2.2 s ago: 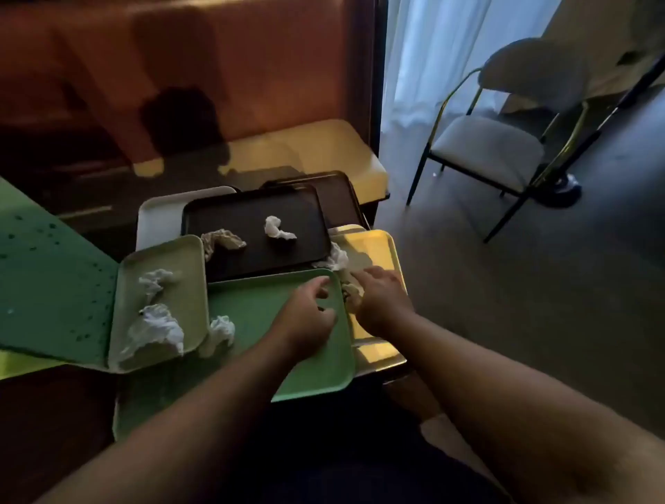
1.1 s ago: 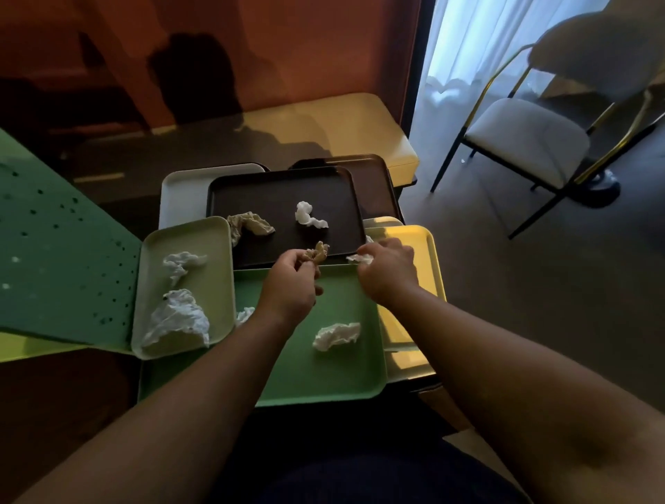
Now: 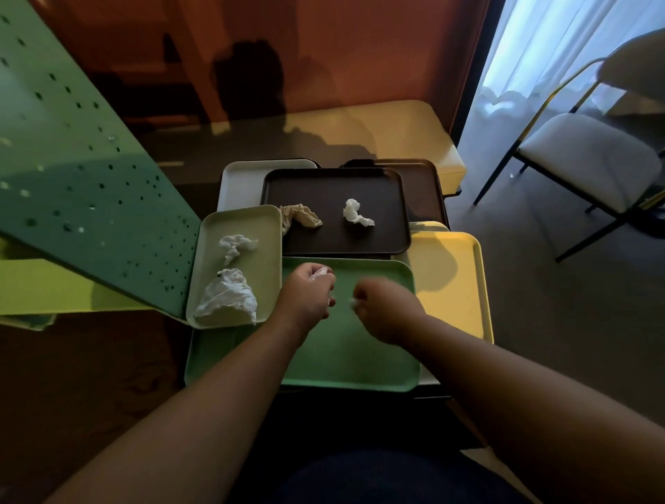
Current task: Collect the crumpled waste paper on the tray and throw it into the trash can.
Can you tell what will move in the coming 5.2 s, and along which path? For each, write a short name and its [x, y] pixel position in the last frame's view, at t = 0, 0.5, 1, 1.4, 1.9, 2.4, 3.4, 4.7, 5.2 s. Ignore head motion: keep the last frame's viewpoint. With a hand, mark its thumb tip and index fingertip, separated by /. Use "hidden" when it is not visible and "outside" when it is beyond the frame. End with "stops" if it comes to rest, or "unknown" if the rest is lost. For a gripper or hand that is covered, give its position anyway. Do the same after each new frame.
white crumpled tissue: [355, 303] [266, 286] [234, 292] [219, 291] hidden hidden hidden hidden hidden
white crumpled tissue: [287, 307] [287, 307] [287, 307] [267, 278] hidden hidden hidden hidden hidden
large white crumpled tissue: [228, 294] [228, 294] [229, 293] [229, 292] [230, 291] [215, 266] [269, 251] [343, 233] [579, 314]
brown crumpled paper: [300, 216] [300, 216] [300, 216] [300, 216] [300, 216] [300, 216] [285, 219] [348, 238] hidden
small pale yellow tray: [449, 286] [449, 286] [449, 286] [449, 286] [449, 286] [449, 286] [449, 286] [449, 286] [548, 381]
left hand: [330, 275]/[334, 275] [253, 286]/[264, 273] [220, 295]/[233, 276] [203, 288]/[213, 283] [176, 272]/[181, 272] [201, 252]/[211, 261] [259, 237]/[266, 222] [346, 193]/[346, 207] [582, 278]/[604, 308]
right hand: [353, 302]/[357, 302] [299, 290]/[281, 279] [292, 300]/[293, 283] [276, 274]/[278, 275] [248, 304]/[230, 283] [230, 264]/[215, 252] [290, 213]/[281, 212] [376, 214]/[366, 219] [602, 299]/[595, 304]

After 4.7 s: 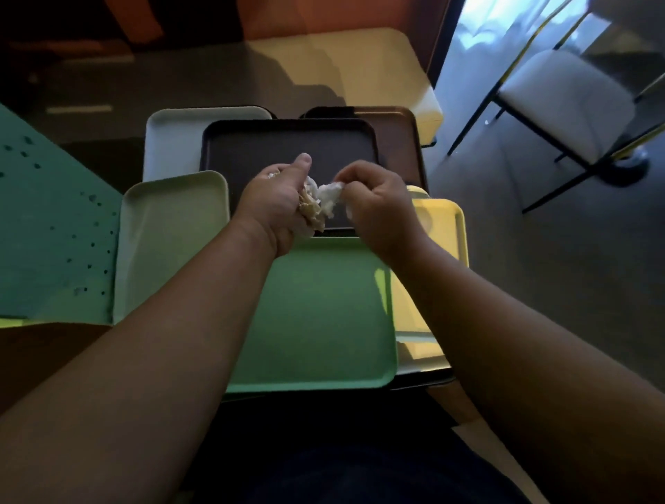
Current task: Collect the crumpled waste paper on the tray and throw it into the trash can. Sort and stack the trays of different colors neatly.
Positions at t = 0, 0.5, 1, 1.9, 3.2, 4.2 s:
large white crumpled tissue: [306, 206] [587, 295] [607, 415] [554, 404] hidden hidden
small pale yellow tray: [428, 265] [570, 367] [586, 439] [518, 417] [463, 216] hidden
small beige tray: [171, 241] [171, 241] [171, 241] [517, 417] hidden hidden
left hand: [307, 157]/[307, 176] [574, 254]/[592, 285] [622, 430]/[597, 434] [545, 411]/[531, 388] outside [432, 255]/[434, 198]
right hand: [345, 186]/[332, 193] [596, 280]/[588, 285] [602, 412]/[606, 433] [547, 395]/[559, 401] [613, 317]/[598, 308] [498, 240]/[496, 236]

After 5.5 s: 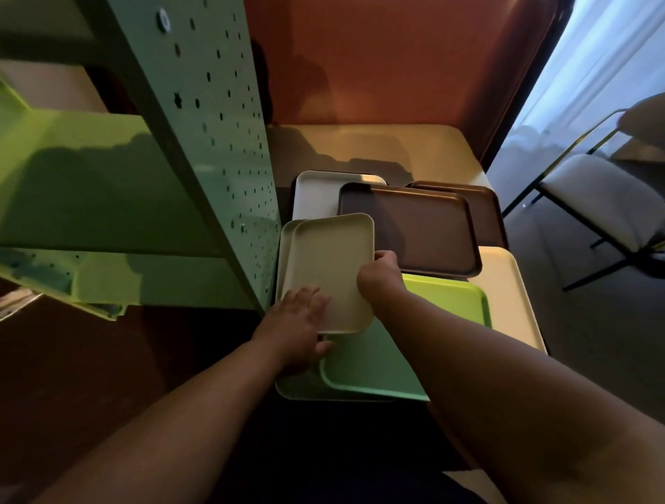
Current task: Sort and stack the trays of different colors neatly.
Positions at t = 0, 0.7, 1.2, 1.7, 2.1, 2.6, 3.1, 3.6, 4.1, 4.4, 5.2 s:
small pale yellow tray: hidden hidden [414, 327] [416, 335] [413, 336] [410, 249] [406, 230] [407, 230] [450, 246] [468, 275] [488, 324]
green tray: [405, 338] [405, 338] [405, 338] [405, 338] [392, 340] [405, 251] [400, 234] [399, 233] [424, 247] [439, 275] [460, 320]
left hand: [335, 339]/[328, 288] [346, 304]/[330, 281] [352, 290]/[349, 301] [349, 312]/[345, 317] [354, 314]/[316, 303] [357, 233]/[340, 233] [355, 215]/[348, 222] [360, 208]/[358, 218] [416, 238]/[409, 241] [430, 244]/[429, 242] [459, 297]/[405, 277]
right hand: [366, 268]/[370, 258] [374, 278]/[371, 266] [445, 287]/[436, 281] [464, 301]/[468, 280] [462, 311]/[481, 294] [470, 219]/[477, 218] [457, 202]/[462, 212] [462, 209]/[464, 207] [510, 268]/[509, 273] [526, 291]/[520, 283] [538, 315]/[521, 316]

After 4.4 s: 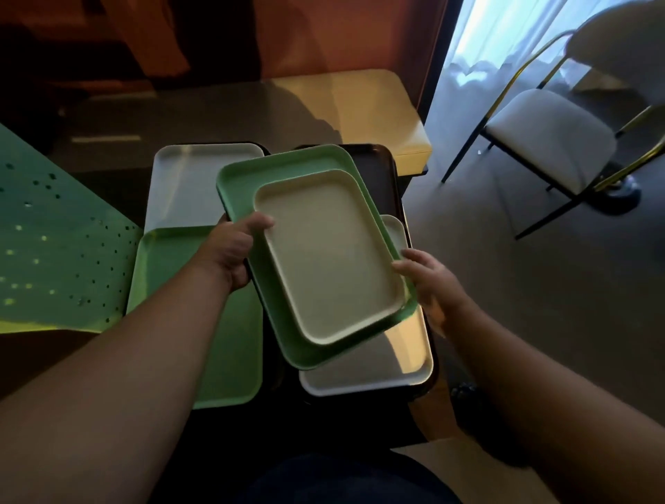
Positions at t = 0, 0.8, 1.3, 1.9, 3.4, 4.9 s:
small pale yellow tray: [330, 255] [362, 304] [369, 306] [365, 303] [360, 209] [343, 231]
green tray: [315, 254] [350, 298] [357, 300] [354, 296] [348, 197] [335, 193]
left hand: [274, 226]/[277, 223] [323, 280]/[275, 260] [323, 278]/[290, 265] [320, 270]/[294, 260] [331, 190]/[300, 185] [291, 219]/[260, 184]
right hand: [390, 267]/[398, 255] [408, 290]/[405, 289] [414, 297]/[415, 293] [413, 298]/[406, 300] [391, 200]/[396, 197] [380, 204]/[389, 193]

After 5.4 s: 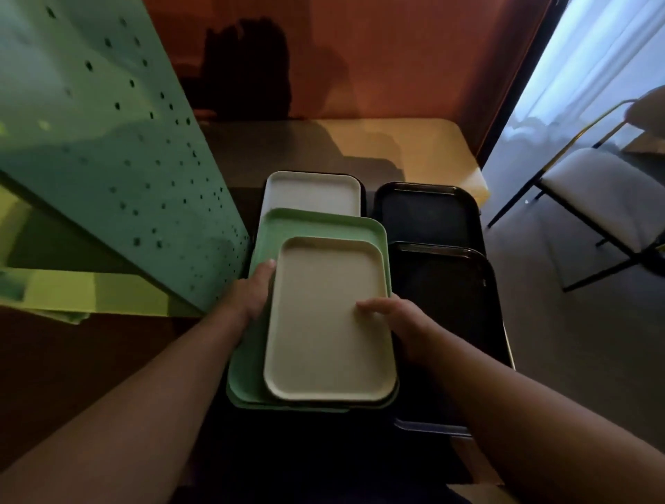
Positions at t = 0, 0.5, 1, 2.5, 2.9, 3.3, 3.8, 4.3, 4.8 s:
small pale yellow tray: [329, 317] [321, 324] [334, 329] [351, 289] [375, 293] [388, 286] [372, 273] [383, 260] [440, 280]
green tray: [317, 307] [310, 314] [321, 317] [332, 277] [355, 283] [366, 274] [354, 264] [368, 253] [425, 273]
green tray: [249, 322] [249, 322] [249, 322] [323, 396] [332, 407] [333, 402] [325, 379] [337, 360] hidden
white tray: [313, 194] [313, 194] [313, 194] [313, 194] [313, 194] [286, 225] [278, 230] [285, 255] [366, 206]
left hand: [274, 251]/[273, 283] [261, 291]/[261, 307] [278, 285]/[250, 300] [288, 253]/[292, 261] [286, 230]/[316, 258] [273, 284]/[253, 270] [260, 270]/[261, 267] [281, 280]/[285, 278] [376, 268]/[384, 283]
right hand: [357, 306]/[360, 302] [342, 312]/[351, 301] [352, 319]/[364, 308] [394, 274]/[389, 262] [404, 285]/[391, 281] [417, 283]/[399, 280] [404, 264]/[398, 264] [424, 254]/[422, 251] [483, 270]/[501, 230]

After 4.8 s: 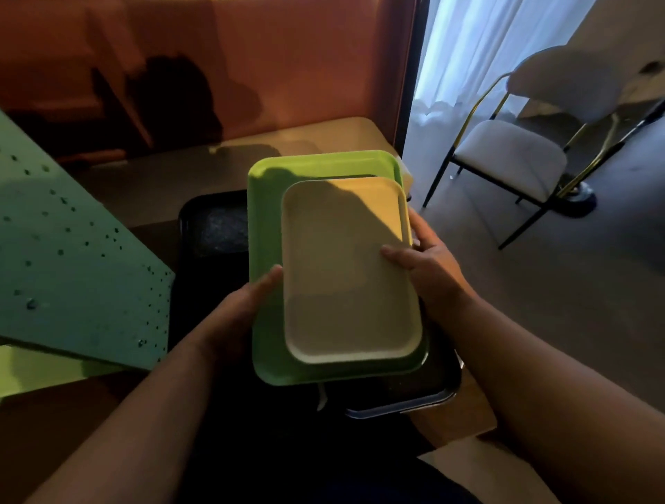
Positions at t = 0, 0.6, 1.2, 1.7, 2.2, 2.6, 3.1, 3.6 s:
small pale yellow tray: [349, 269] [387, 252] [395, 276] [388, 287] stops
green tray: [335, 266] [376, 235] [382, 251] [380, 248] [383, 257] [377, 248] stops
white tray: [277, 216] [409, 133] [419, 186] [410, 193] [419, 201] [413, 194] [410, 191] [416, 190]
left hand: [281, 272]/[301, 284] [350, 287]/[330, 258] [355, 286]/[317, 252] [345, 295]/[319, 254] [356, 297]/[329, 264] [354, 295]/[321, 260] [353, 292]/[320, 258] [356, 289]/[323, 258]
right hand: [385, 250]/[395, 210] [417, 250]/[422, 209] [422, 275]/[442, 236] [419, 287]/[435, 254] [424, 286]/[439, 251] [426, 298]/[432, 257] [432, 287]/[425, 278] [425, 298]/[422, 259]

